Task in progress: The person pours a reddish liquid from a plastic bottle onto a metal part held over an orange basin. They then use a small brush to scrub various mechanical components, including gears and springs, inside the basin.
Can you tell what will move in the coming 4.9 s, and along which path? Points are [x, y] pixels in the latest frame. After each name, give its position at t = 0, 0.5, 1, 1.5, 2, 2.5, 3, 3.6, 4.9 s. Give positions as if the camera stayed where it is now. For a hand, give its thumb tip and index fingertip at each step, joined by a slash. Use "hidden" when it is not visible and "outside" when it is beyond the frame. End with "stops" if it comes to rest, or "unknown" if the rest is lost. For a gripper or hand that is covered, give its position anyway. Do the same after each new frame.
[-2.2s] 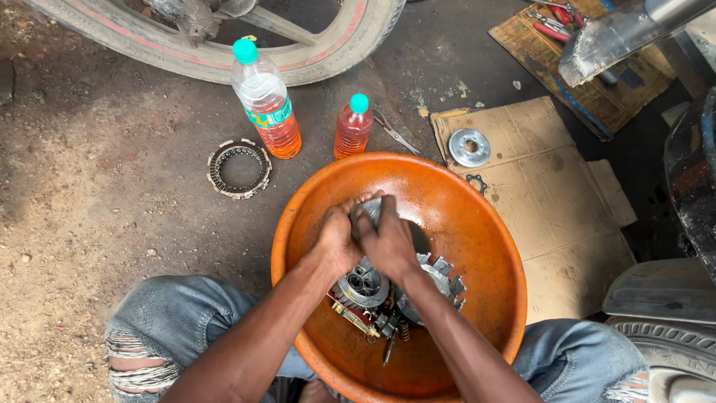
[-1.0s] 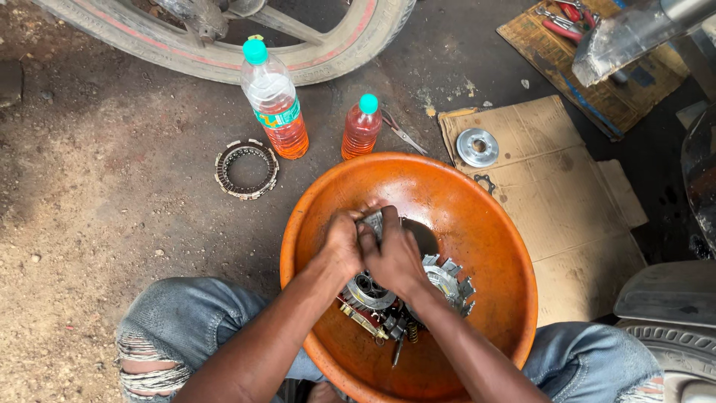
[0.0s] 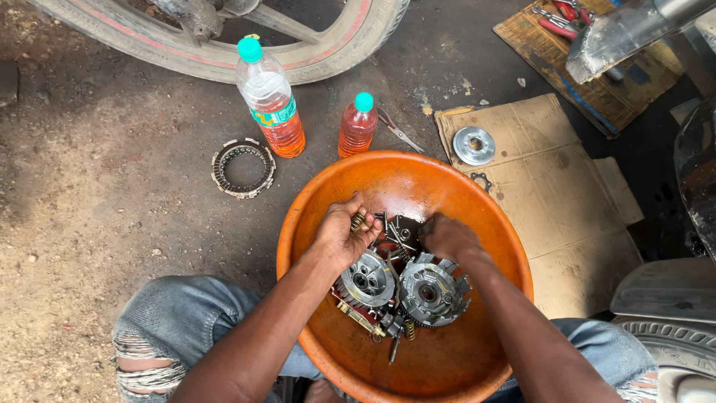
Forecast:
small grey scrubbing brush: [426, 229] [380, 205] [382, 206] [380, 215] [391, 208] [386, 210] [414, 207] [385, 206] [425, 227]
yellow-marked coil spring: [357, 221] [364, 229] [365, 228] [366, 227] [367, 225] [362, 225] [346, 211] hidden hidden
left hand: [358, 196]/[361, 203] [361, 206]/[367, 191] [365, 211]/[375, 193] [363, 207]/[369, 188] [371, 213]/[384, 197] [363, 211]/[374, 194] [347, 199]/[352, 194] [358, 217]/[368, 203] [379, 214]/[394, 209]
right hand: [421, 236]/[433, 224] [368, 214]/[383, 195] [375, 207]/[395, 192] [372, 215]/[383, 206] [379, 205]/[380, 208] [373, 215]/[383, 203] [405, 211]/[417, 202] [374, 214]/[378, 202] [419, 238]/[421, 225]

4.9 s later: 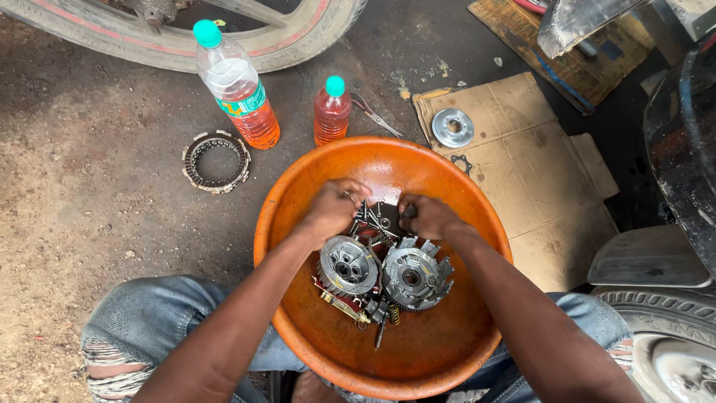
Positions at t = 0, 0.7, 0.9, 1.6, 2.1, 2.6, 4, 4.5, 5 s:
small grey scrubbing brush: [407, 213] [410, 208] [413, 204] [376, 199] [384, 189] [399, 212] [368, 205] [376, 205] [390, 199]
yellow-marked coil spring: [386, 238] [389, 217] [390, 210] [371, 202] [356, 196] [351, 201] hidden [357, 220] [366, 219]
left hand: [358, 202]/[373, 196] [403, 222]/[393, 211] [388, 205]/[393, 198] [354, 202]/[362, 198] [350, 195]/[358, 189] [345, 193]/[352, 196] [348, 203]/[354, 209] [352, 214]/[355, 216] [362, 213]/[364, 216]
right hand: [401, 224]/[403, 211] [406, 222]/[402, 207] [403, 215]/[401, 202] [367, 197]/[369, 190] [371, 184]/[369, 185] [400, 221]/[396, 212] [359, 205]/[365, 198] [360, 203]/[369, 203] [376, 198]/[377, 203]

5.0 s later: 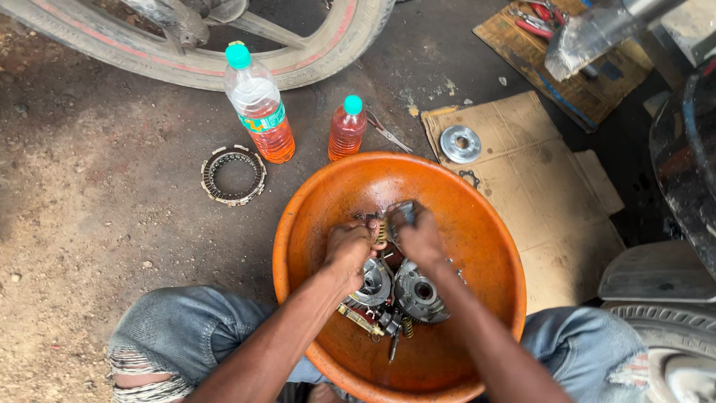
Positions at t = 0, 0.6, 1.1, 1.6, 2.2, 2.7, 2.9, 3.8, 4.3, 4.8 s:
small grey scrubbing brush: [404, 214] [426, 214] [384, 212] [386, 217] [422, 216] [390, 207] [385, 213] [409, 224] [404, 217] [395, 210]
yellow-marked coil spring: hidden hidden hidden hidden hidden hidden hidden hidden [360, 229] [350, 219]
yellow-marked coil spring: [380, 233] [373, 226] [367, 229] [366, 230] [356, 224] [372, 230] hidden hidden [379, 228] [376, 214]
left hand: [376, 227]/[378, 230] [366, 213]/[375, 212] [368, 226]/[373, 220] [365, 224]/[374, 221] [357, 203]/[365, 203] [361, 222]/[367, 216] [365, 225]/[371, 221] [363, 231]/[357, 216] [392, 243]/[387, 227] [377, 227]/[376, 215]
right hand: [391, 213]/[391, 217] [421, 223]/[420, 211] [376, 212]/[377, 206] [379, 224]/[381, 215] [412, 220]/[410, 218] [377, 216]/[377, 210] [379, 221]/[380, 210] [408, 236]/[404, 226] [396, 205]/[401, 203] [388, 202]/[390, 196]

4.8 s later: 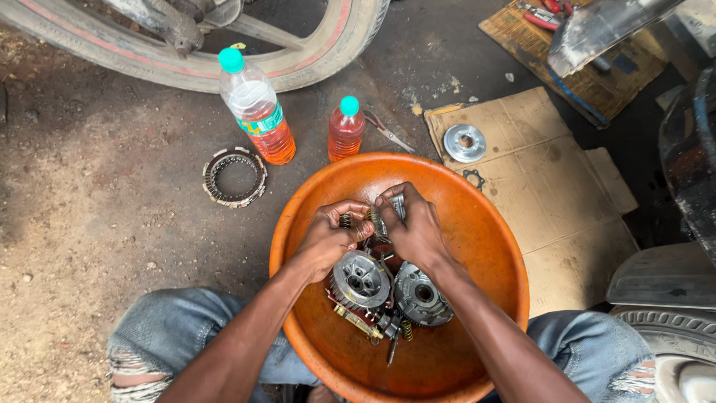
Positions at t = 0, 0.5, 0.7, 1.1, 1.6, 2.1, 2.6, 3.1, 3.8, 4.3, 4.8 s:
small grey scrubbing brush: [390, 212] [390, 219] [389, 223] [403, 227] [399, 229] [403, 239] [400, 236] [407, 233] [404, 232] [387, 247] [419, 229]
yellow-marked coil spring: [346, 221] [365, 247] [366, 249] [372, 254] [374, 256] [366, 239] [370, 244] [366, 238] [361, 243] [364, 244] [358, 233]
yellow-marked coil spring: [373, 215] [375, 219] [376, 220] [385, 225] [382, 233] [381, 239] [386, 240] [390, 240] [384, 244] [382, 239] [380, 234]
left hand: [373, 228]/[373, 216] [371, 216]/[379, 228] [370, 216]/[378, 226] [372, 219]/[381, 229] [382, 225]/[393, 228] [394, 257]/[392, 242] [395, 259]/[388, 249] [391, 256]/[392, 240] [386, 259]/[385, 243] [384, 261]/[379, 247] [384, 252]/[385, 231]
right hand: [383, 204]/[386, 197] [390, 224]/[390, 214] [408, 233]/[394, 217] [418, 230]/[400, 219] [412, 231]/[403, 219] [409, 246]/[399, 233] [409, 240]/[399, 228] [421, 239]/[404, 227] [412, 239]/[399, 230] [397, 255]/[386, 242] [421, 242]/[415, 230]

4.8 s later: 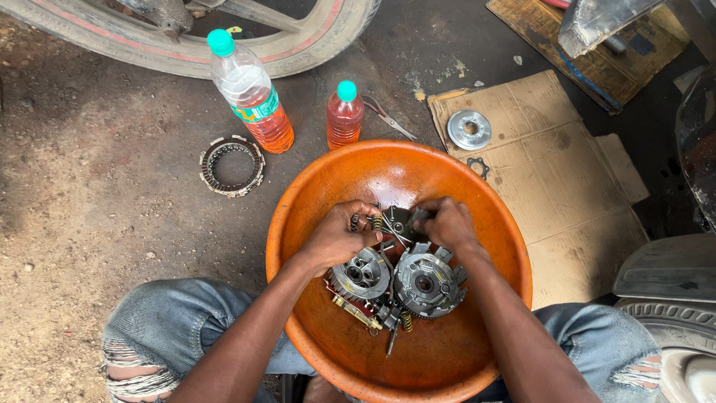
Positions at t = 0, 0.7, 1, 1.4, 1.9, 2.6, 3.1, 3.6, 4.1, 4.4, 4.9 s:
small grey scrubbing brush: [420, 217] [424, 212] [397, 222] [405, 223] [387, 237] [400, 216] [391, 236] [425, 204] [429, 211] [430, 208] [413, 224]
yellow-marked coil spring: [377, 223] [382, 228] [386, 235] [391, 236] [389, 237] [387, 237] [374, 239] [384, 222] hidden hidden hidden
yellow-marked coil spring: [406, 320] [406, 320] [406, 320] [406, 320] [406, 320] [406, 320] [406, 320] [406, 320] [406, 320] [406, 309] [405, 288]
left hand: [382, 241]/[382, 220] [381, 247]/[383, 226] [387, 257]/[386, 238] [389, 256]/[392, 237] [387, 250]/[383, 235] [387, 253]/[385, 236] [381, 250]/[386, 234] [382, 240]/[388, 215] [408, 293]/[419, 291] [402, 323]/[401, 320] [400, 331]/[398, 331]
right hand: [421, 230]/[415, 218] [425, 228]/[409, 214] [412, 230]/[390, 219] [420, 227]/[400, 214] [412, 239]/[388, 228] [412, 226]/[390, 215] [404, 235]/[388, 227] [436, 218]/[421, 197] [436, 223]/[425, 203] [425, 219]/[426, 204] [413, 236]/[411, 216]

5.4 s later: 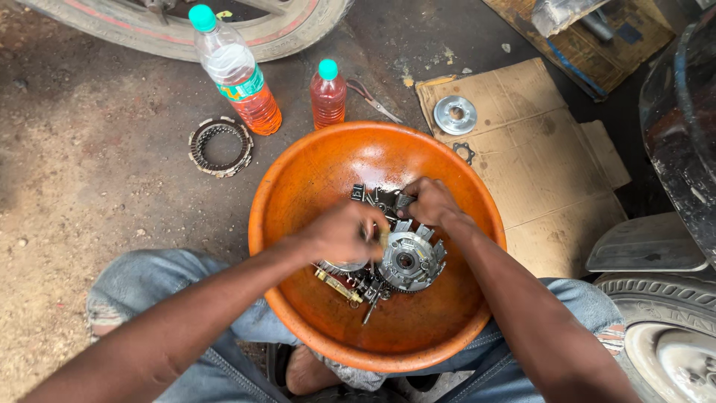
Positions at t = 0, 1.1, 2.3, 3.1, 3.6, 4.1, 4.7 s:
small grey scrubbing brush: [404, 201] [384, 208] [387, 197] [379, 194] [380, 193] [376, 193] [382, 190]
yellow-marked coil spring: [383, 240] [370, 212] [371, 201] [358, 213] [363, 210] stops
left hand: [377, 253]/[384, 235] [370, 224]/[377, 211] [368, 213]/[372, 196] [364, 228]/[368, 216] [363, 229]/[365, 210] [360, 222]/[361, 209] [365, 221]/[365, 208]
right hand: [401, 211]/[402, 197] [391, 214]/[380, 201] [373, 193]/[397, 182] [361, 196]/[379, 192] [364, 198]/[382, 186] [355, 196]/[379, 186] [362, 195]/[378, 193]

